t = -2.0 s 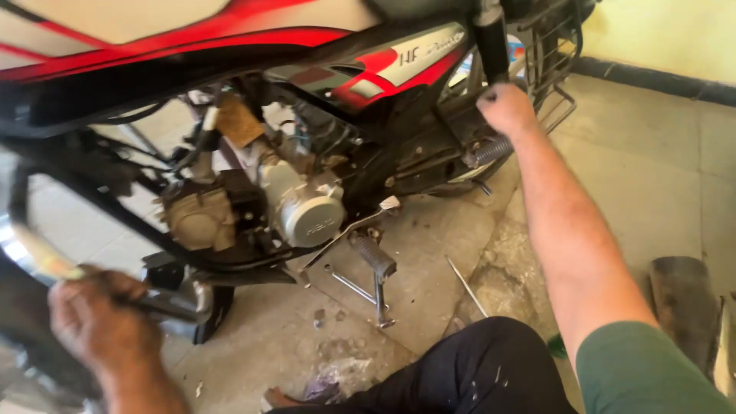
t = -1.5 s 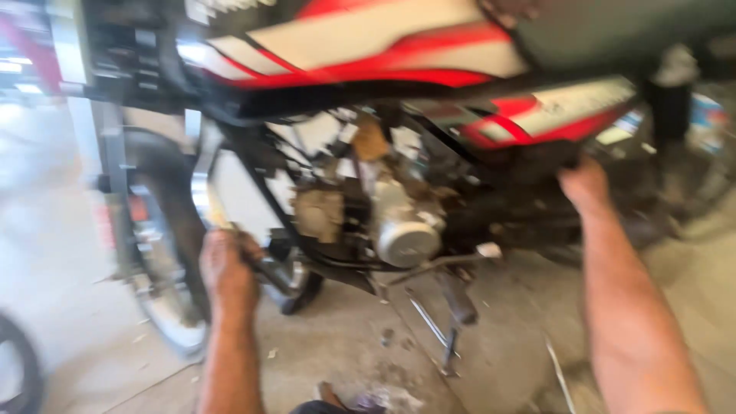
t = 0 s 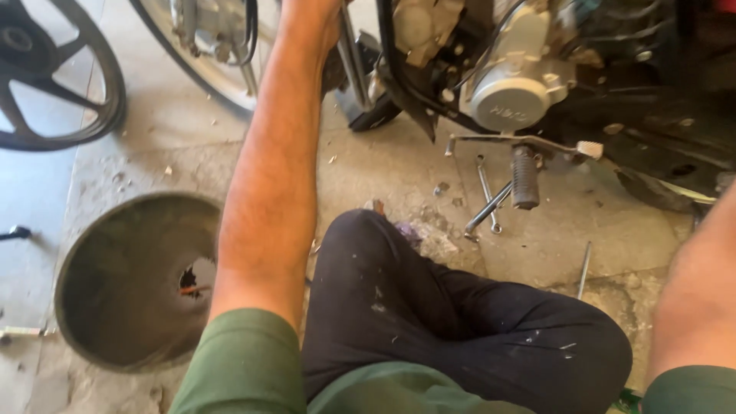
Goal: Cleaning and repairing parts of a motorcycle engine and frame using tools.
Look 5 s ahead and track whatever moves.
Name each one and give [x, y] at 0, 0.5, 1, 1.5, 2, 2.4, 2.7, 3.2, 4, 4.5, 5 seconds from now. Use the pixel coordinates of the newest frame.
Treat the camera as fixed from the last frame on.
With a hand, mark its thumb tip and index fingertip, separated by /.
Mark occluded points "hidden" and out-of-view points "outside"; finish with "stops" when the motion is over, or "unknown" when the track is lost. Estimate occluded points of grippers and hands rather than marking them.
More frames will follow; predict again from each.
black and red Hero motorcycle: hidden [489, 2] outside outside [487, 1] outside outside outside [487, 15] [493, 6] [492, 15]

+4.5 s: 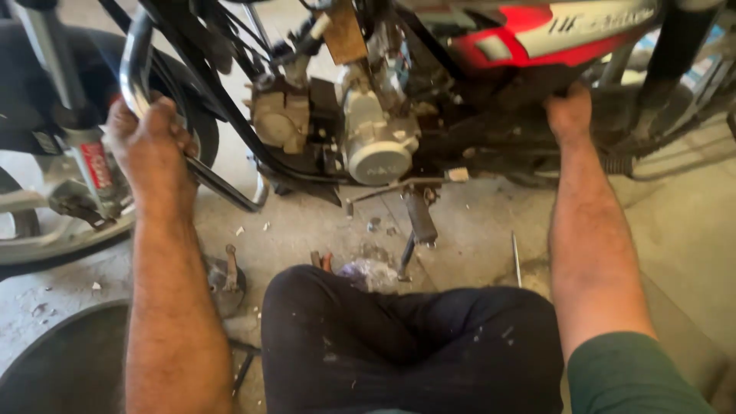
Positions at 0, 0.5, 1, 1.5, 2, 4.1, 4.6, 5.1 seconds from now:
black and red Hero motorcycle: [354, 71] [357, 78] [362, 83] [364, 80] [366, 82] [354, 67] [365, 80] [369, 80]
left hand: [168, 104]/[157, 103] [177, 111]/[167, 110] [181, 120]/[178, 118] [177, 121]/[175, 116] [185, 122]/[181, 119] [176, 110]/[168, 101] [183, 112]/[177, 108] [188, 113]/[181, 107]
right hand: [545, 92]/[548, 79] [539, 96]/[550, 81] [551, 88]/[553, 83] [563, 84]/[567, 84] [561, 88]/[571, 82] unknown

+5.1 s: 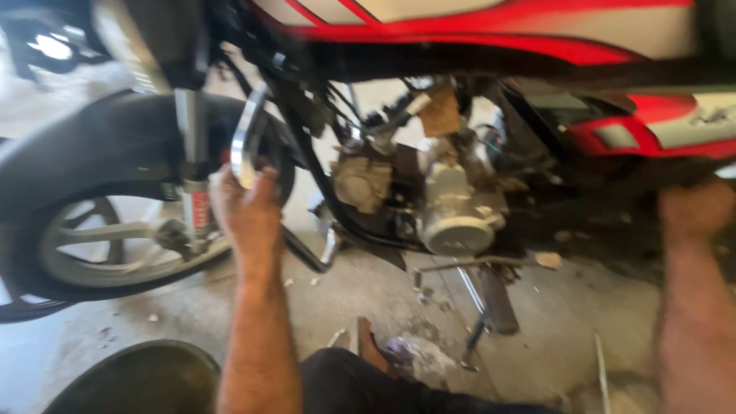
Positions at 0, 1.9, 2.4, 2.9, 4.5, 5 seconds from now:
right hand: [689, 166]/[697, 172] [670, 168]/[682, 176] unknown

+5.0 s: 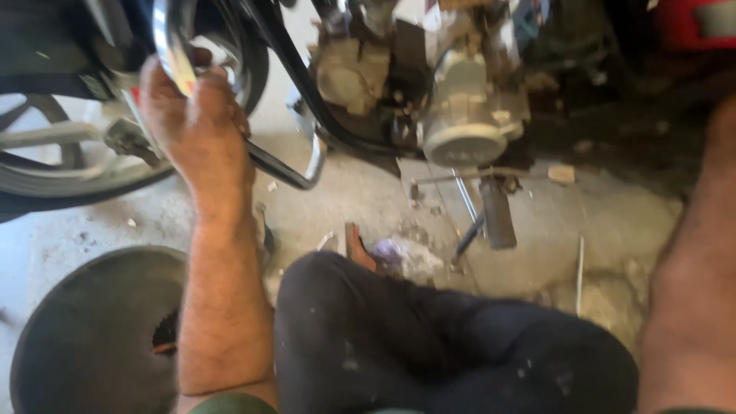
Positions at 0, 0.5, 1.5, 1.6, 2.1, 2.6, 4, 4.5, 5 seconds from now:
black and red Hero motorcycle: [462, 29] outside [456, 8] [461, 7] outside outside outside stops
left hand: [218, 71]/[203, 62] [194, 89]/[187, 72] [184, 98]/[175, 73] [192, 99]/[180, 73] [291, 152]/[280, 144] [329, 182]/[312, 174] [370, 246]/[364, 226] stops

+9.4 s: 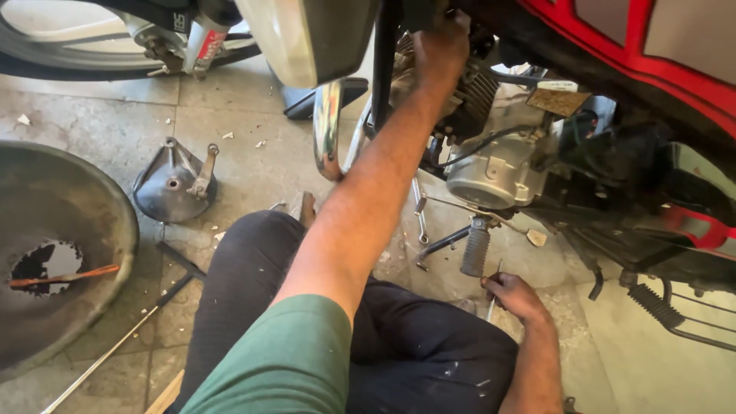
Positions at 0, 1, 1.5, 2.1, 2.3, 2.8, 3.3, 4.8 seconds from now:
left hand: [456, 27]/[457, 16] [459, 16]/outside [481, 18]/[481, 3] [466, 42]/[468, 35] [423, 180]/[429, 163] [377, 294]/[378, 279] [381, 306]/[383, 286] [383, 313]/[389, 287]

